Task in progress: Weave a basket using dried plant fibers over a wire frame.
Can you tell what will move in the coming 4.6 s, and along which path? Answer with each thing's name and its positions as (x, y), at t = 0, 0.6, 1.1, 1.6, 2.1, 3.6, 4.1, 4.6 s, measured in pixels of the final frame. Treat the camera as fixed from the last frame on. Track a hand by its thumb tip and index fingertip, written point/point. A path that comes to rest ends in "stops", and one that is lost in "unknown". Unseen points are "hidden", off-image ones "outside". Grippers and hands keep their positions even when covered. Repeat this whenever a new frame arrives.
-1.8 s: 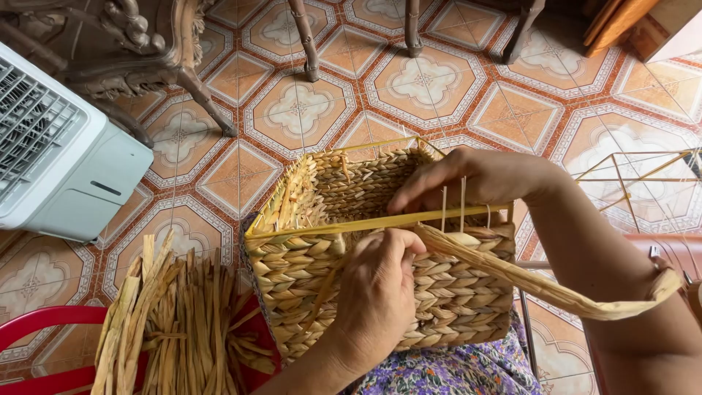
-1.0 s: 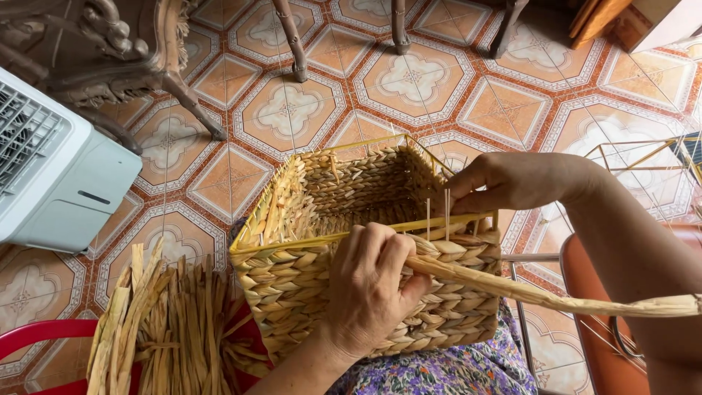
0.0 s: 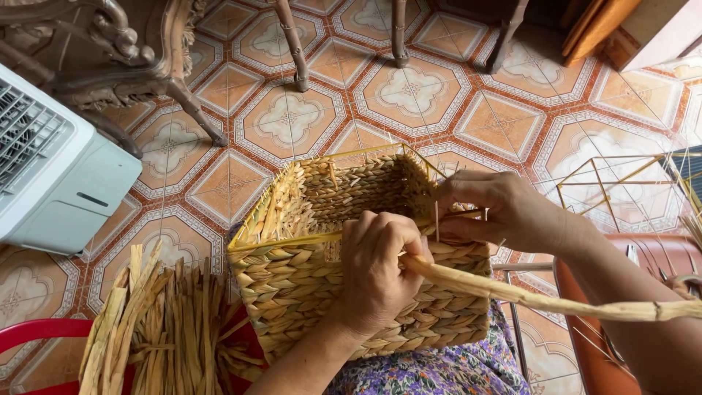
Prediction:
woven basket on yellow wire frame: (356, 252) (339, 262) (349, 258) (354, 258) (352, 251) (354, 243) stops
long dried fiber strand: (548, 304) (530, 279) (518, 329) (546, 241) (557, 248) (513, 293) (487, 232) (487, 238)
left hand: (437, 238)/(417, 247) (398, 259)/(379, 225) (399, 254)/(414, 243) (399, 245)/(411, 233) (417, 222)/(414, 219) (420, 225)/(420, 223) (432, 226)/(426, 225) (441, 224)/(449, 216)
right hand: (444, 226)/(432, 210) (374, 226)/(369, 215) (503, 276)/(490, 260) (478, 241)/(456, 208) (470, 273)/(454, 244) (447, 259)/(450, 242) (472, 238)/(477, 197) (493, 235)/(498, 229)

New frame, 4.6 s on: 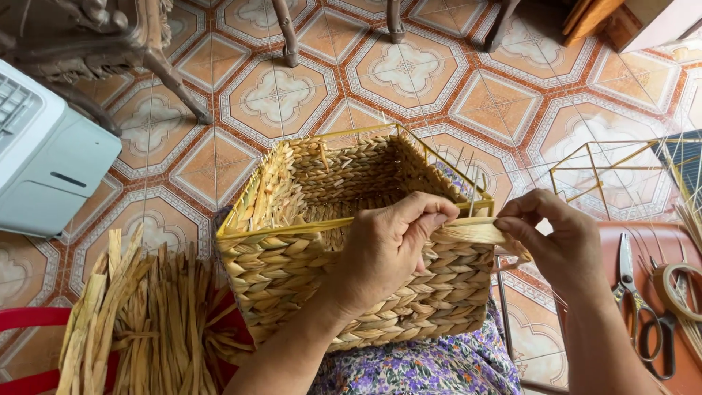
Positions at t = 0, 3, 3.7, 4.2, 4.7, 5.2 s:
woven basket on yellow wire frame: (353, 237) hidden (369, 241) (360, 233) (370, 229) (365, 228)
long dried fiber strand: (494, 232) hidden (507, 234) (494, 227) (495, 238) (496, 249)
long dried fiber strand: hidden (130, 341) (561, 252) (531, 249) (593, 226) (488, 225)
left hand: (446, 219)/(455, 211) (131, 359)/(137, 344) (425, 284)/(424, 261) (433, 236)/(431, 221) (426, 259)/(429, 250) (427, 221)/(419, 214)

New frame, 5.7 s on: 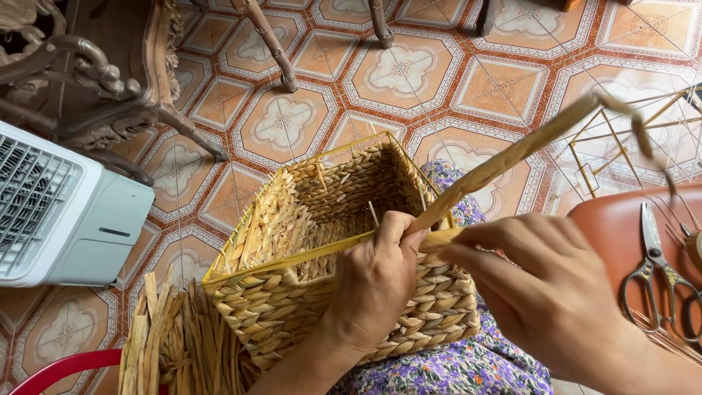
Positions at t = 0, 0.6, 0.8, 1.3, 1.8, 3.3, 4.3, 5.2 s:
woven basket on yellow wire frame: (342, 250) (338, 245) (337, 250) (335, 253) (338, 250) (341, 261) (335, 272) (339, 274)
long dried fiber strand: (516, 154) (483, 281) (486, 280) (479, 278) (467, 264) (337, 180) (481, 199) (536, 204)
long dried fiber strand: (450, 238) (477, 235) (475, 231) (478, 225) (490, 232) (500, 305) (519, 298) (519, 298)
left hand: (423, 233)/(413, 232) (426, 229)/(426, 231) (444, 245)/(449, 226) (422, 262)/(401, 231) (417, 225)/(412, 217) (456, 270)/(437, 258) (394, 247)/(383, 210) (388, 247)/(379, 213)
right hand: (469, 256)/(454, 233) (461, 260)/(456, 221) (490, 244)/(483, 219) (489, 241)/(500, 225) (518, 285)/(495, 253) (450, 226)/(449, 208) (516, 179)/(502, 186) (600, 178)/(591, 177)

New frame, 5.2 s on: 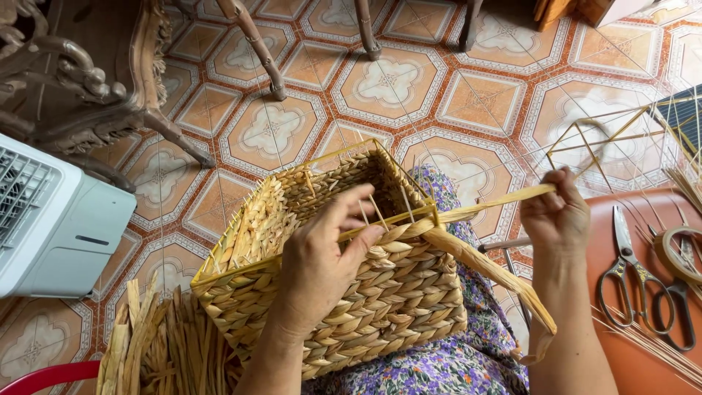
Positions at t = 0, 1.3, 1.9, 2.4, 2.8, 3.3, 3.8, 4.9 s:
woven basket on yellow wire frame: (331, 259) (325, 251) (301, 250) (329, 210) (360, 233) (332, 232) (309, 245) (308, 241)
long dried fiber strand: (516, 196) (451, 198) (449, 170) (274, 192) (308, 259) (313, 287) (250, 292) (262, 302)
long dried fiber strand: (505, 278) hidden (443, 185) (278, 247) (321, 309) (306, 313) (278, 274) (256, 270)
left hand: (378, 232)/(369, 200) (445, 204)/(436, 199) (387, 175)/(389, 156) (136, 237)/(115, 214) (210, 268)/(223, 254) (244, 271)/(231, 265) (220, 277)/(218, 274) (223, 270)/(230, 268)
right hand: (573, 171)/(564, 170) (465, 194)/(461, 189) (491, 199)/(494, 183) (506, 156)/(483, 144) (502, 220)/(496, 216) (413, 284)/(409, 265) (280, 294)/(262, 288) (281, 302)/(289, 290)

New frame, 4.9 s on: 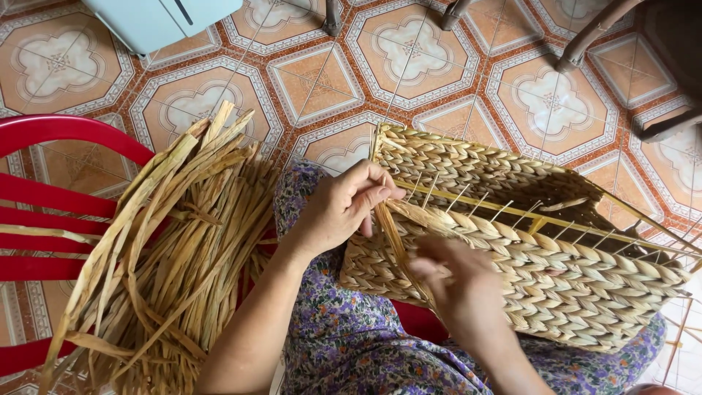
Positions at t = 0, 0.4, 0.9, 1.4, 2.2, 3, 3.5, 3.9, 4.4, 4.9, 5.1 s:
woven basket on yellow wire frame: (513, 241) (516, 246) (523, 244) (519, 244) (527, 243) (528, 248) (523, 244) (527, 241) (531, 244) (528, 246) (521, 246)
long dried fiber strand: (400, 250) (425, 225) (486, 250) (431, 251) (436, 243) (531, 226) (448, 240) (456, 237) (453, 215) (548, 201) (548, 195)
long dried fiber strand: (433, 223) (562, 291) (419, 223) (461, 232) (465, 235) (442, 252) (433, 237) (471, 213) (581, 312) (567, 300) (446, 228)
left hand: (387, 189)/(387, 190) (402, 223)/(404, 220) (397, 203)/(394, 198) (401, 199)/(408, 203) (408, 200)/(406, 195) (424, 208)/(421, 206) (416, 206)/(424, 203) (426, 202)/(427, 181) (443, 210)/(443, 205) (432, 200)/(430, 196) (435, 199)/(434, 198)
right hand: (415, 263)/(422, 255) (441, 229)/(435, 220) (425, 220)/(429, 185) (445, 242)/(467, 210) (458, 266)/(456, 256) (463, 238)/(472, 205) (476, 272)/(476, 264) (476, 248)/(491, 230) (457, 228)/(464, 219) (473, 213)/(470, 191) (460, 235)/(451, 226)

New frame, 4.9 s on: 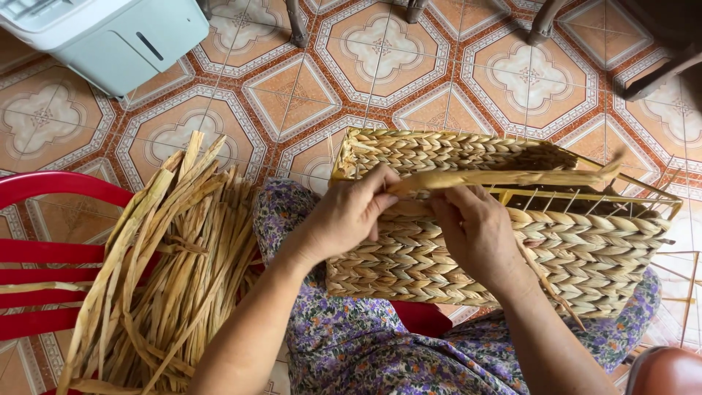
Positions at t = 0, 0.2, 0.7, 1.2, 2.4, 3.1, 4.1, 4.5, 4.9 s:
long dried fiber strand: (505, 178) (504, 172) (471, 218) (488, 208) (487, 214) (491, 216) (564, 193) (502, 213) (499, 211)
long dried fiber strand: (537, 272) (411, 220) (481, 272) (453, 251) (455, 226) (484, 248) (477, 259) (486, 267) (477, 261)
left hand: (395, 194)/(393, 191) (398, 193)/(398, 192) (416, 214)/(426, 201) (407, 198)/(401, 180) (418, 194)/(421, 197) (407, 201)/(406, 187) (445, 198)/(446, 197) (455, 208)/(458, 205) (437, 202)/(443, 180)
right hand: (437, 201)/(431, 180) (425, 224)/(415, 217) (478, 221)/(492, 211) (464, 250)/(483, 216) (465, 215)/(477, 183) (527, 287)/(542, 232) (476, 221)/(482, 190) (516, 229)/(537, 220) (490, 257)/(466, 249)

